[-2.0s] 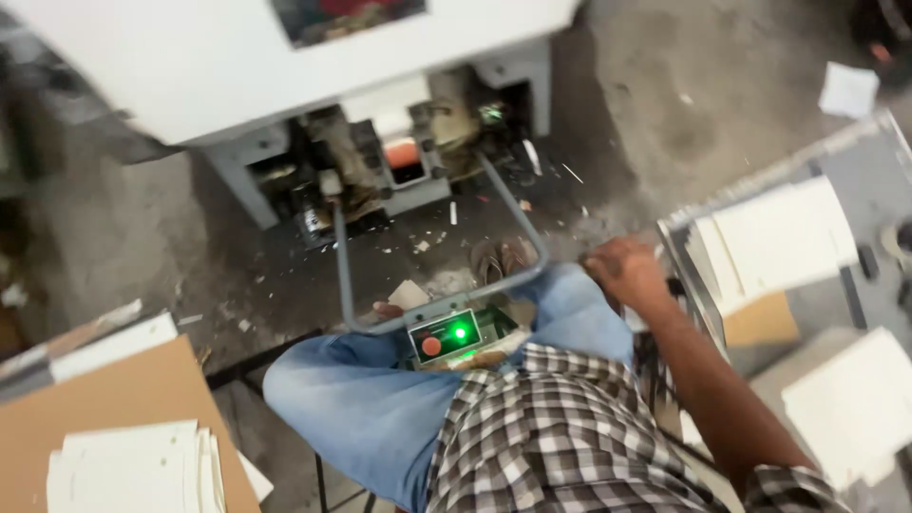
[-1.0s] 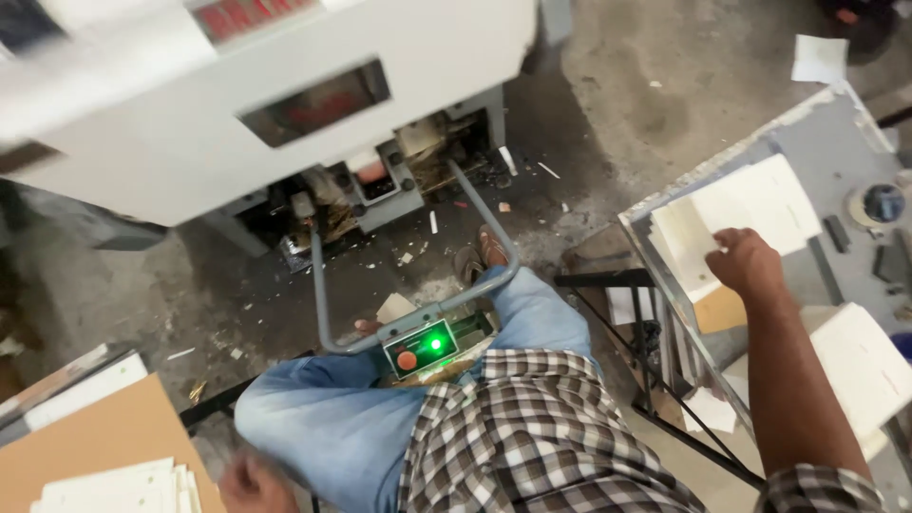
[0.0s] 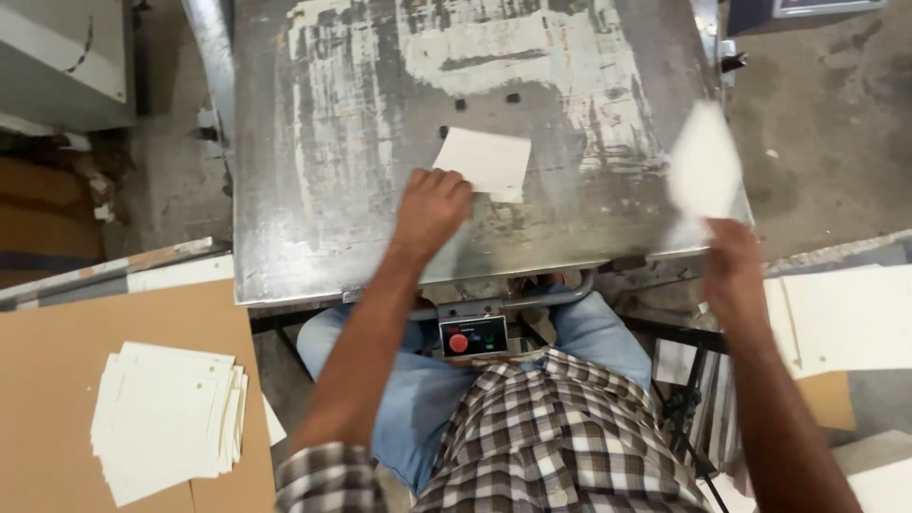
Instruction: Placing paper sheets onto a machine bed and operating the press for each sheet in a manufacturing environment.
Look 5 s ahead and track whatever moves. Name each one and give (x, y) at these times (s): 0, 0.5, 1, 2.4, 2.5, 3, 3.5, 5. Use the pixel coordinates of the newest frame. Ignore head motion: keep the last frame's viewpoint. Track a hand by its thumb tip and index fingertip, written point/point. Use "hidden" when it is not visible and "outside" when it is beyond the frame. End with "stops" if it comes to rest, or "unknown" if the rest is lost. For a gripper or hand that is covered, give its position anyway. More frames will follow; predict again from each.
white paper sheet: (483, 162) (16, 368) (149, 444) hidden hidden hidden hidden (133, 436)
white paper sheet: (704, 164) (479, 171) (481, 167) hidden hidden hidden hidden hidden
white paper sheet: (852, 319) (852, 319) (852, 319) (852, 319) (852, 319) (839, 331) (844, 332) (475, 174)
left hand: (459, 195)/(463, 192) (12, 461)/(19, 456) (225, 447)/(209, 444) (457, 336)/(464, 323) (460, 338)/(466, 327) (452, 342)/(459, 329) (461, 327)/(466, 316) unknown
right hand: (713, 246)/(705, 225) (521, 219)/(504, 202) (525, 216)/(507, 202) (724, 288)/(732, 286) (756, 312)/(774, 311) (773, 345)/(790, 333) (796, 352)/(798, 336) (513, 221)/(495, 207)

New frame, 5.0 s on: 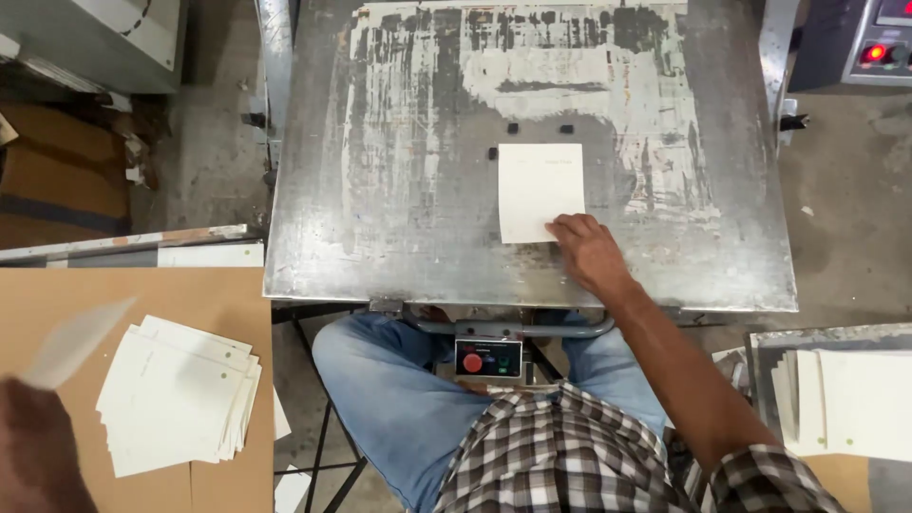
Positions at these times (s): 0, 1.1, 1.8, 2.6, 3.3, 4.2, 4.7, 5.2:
white paper sheet: hidden (155, 417) hidden hidden hidden hidden (205, 398) hidden
white paper sheet: (542, 192) (534, 204) hidden hidden (605, 35) (587, 172) (120, 194) (204, 377)
white paper sheet: (869, 405) (869, 405) (869, 405) (869, 405) (869, 405) (884, 416) (840, 384) (828, 388)
right hand: (570, 245)/(553, 227) (531, 241)/(543, 212) (829, 296)/(840, 283) outside (776, 392)/(858, 362) (808, 423)/(836, 403) (779, 366)/(798, 344) (783, 373)/(807, 341)

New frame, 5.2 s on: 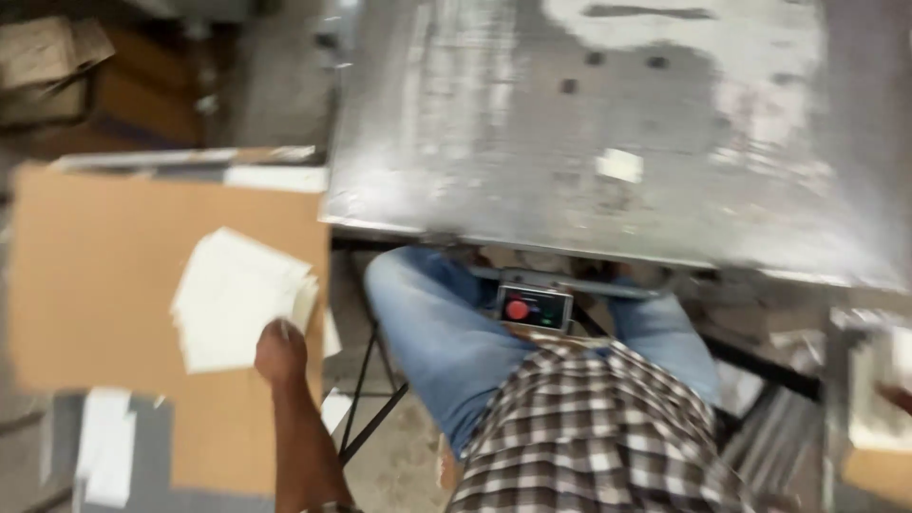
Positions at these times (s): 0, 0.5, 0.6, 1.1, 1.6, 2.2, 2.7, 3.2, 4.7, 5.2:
white paper sheet: (886, 385) outside outside outside outside outside outside (607, 151) (593, 136) (595, 138)
left hand: (285, 324)/(274, 320) (383, 278)/(381, 264) (446, 282)/(451, 267) (525, 319)/(533, 305) (533, 328)/(540, 320) (537, 331)/(542, 320) (537, 324)/(543, 316) stops
right hand: (834, 363)/(869, 331) (845, 396)/(885, 382) (854, 400)/(885, 383) (856, 400)/(882, 385) (869, 412)/(880, 397) unknown

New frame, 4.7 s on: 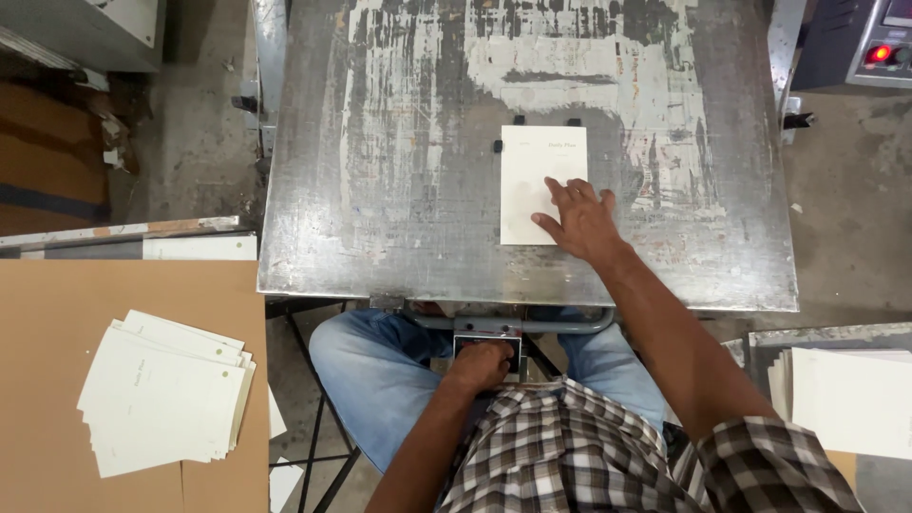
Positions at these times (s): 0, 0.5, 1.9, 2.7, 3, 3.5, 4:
white paper sheet: (543, 185) (544, 186) hidden (589, 115) (556, 189) (552, 185) (67, 358)
white paper sheet: (855, 402) (855, 402) (874, 412) (879, 416) (875, 409) (684, 248) (556, 191)
left hand: (506, 365)/(509, 355) (502, 362)/(503, 354) (493, 368)/(492, 354) (552, 283)/(552, 278) (543, 252)/(540, 224) (474, 197)/(479, 194) (51, 414)/(56, 417)
right hand: (536, 217)/(551, 181) (524, 192)/(551, 159) (780, 411)/(814, 402) (794, 417)/(819, 406) (842, 432)/(836, 419) (709, 301)/(695, 273) (582, 247)/(564, 223)

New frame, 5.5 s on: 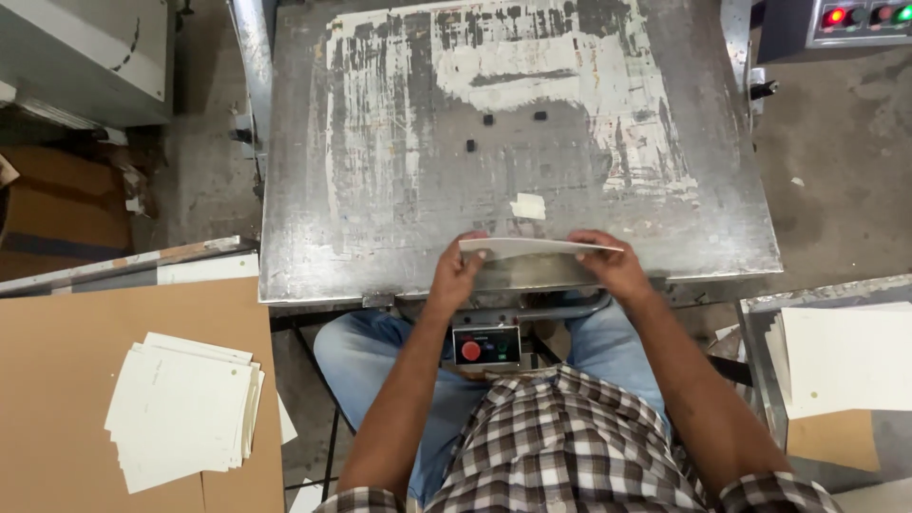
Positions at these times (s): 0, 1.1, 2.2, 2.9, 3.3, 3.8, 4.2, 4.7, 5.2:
white paper sheet: (539, 247) (577, 183) (522, 178) (519, 179) (518, 183) (519, 186) (527, 93) hidden hidden
white paper sheet: (851, 359) (851, 359) (851, 359) (851, 359) (851, 359) (851, 359) (851, 359) (851, 359) (875, 367)
left hand: (484, 251)/(484, 237) (473, 267)/(471, 251) (513, 383)/(515, 374) (510, 383)/(512, 375) (509, 385)/(512, 376) (510, 381)/(512, 376) (508, 377)/(509, 371) (498, 363)/(498, 347) (494, 370)/(496, 350)
right hand: (579, 255)/(578, 244) (609, 220)/(612, 220) (543, 225)/(528, 197) (538, 234)/(525, 200) (511, 244)/(525, 198) (510, 218)/(528, 182) (524, 142)/(541, 106) (738, 330)/(765, 319) (784, 374)/(819, 362)

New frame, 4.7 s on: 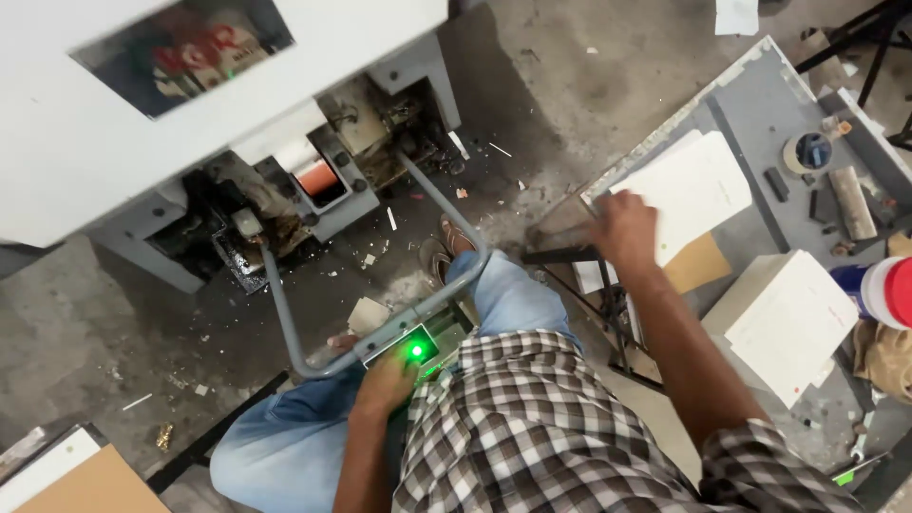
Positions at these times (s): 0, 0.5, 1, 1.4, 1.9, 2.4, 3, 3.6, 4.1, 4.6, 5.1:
white paper sheet: hidden hidden hidden (291, 148) (322, 195) outside outside outside outside hidden hidden
white paper sheet: (684, 194) (693, 192) (693, 194) (700, 188) (677, 137) (363, 203) (325, 200) (323, 208) (249, 122) hidden hidden
left hand: (416, 367)/(410, 351) (412, 378)/(406, 357) (391, 367)/(388, 343) (365, 263)/(358, 251) (358, 250)/(359, 237) outside outside outside outside (291, 409)/(282, 394) (335, 403)/(333, 387)
right hand: (584, 222)/(598, 202) (638, 235)/(658, 209) (651, 236)/(663, 210) (657, 228)/(664, 208) (686, 172)/(677, 180) (426, 240)/(394, 224) (388, 227)/(361, 221) (349, 243)/(344, 203) (285, 151)/(279, 101) (582, 219)/(597, 195) (633, 246)/(657, 213)

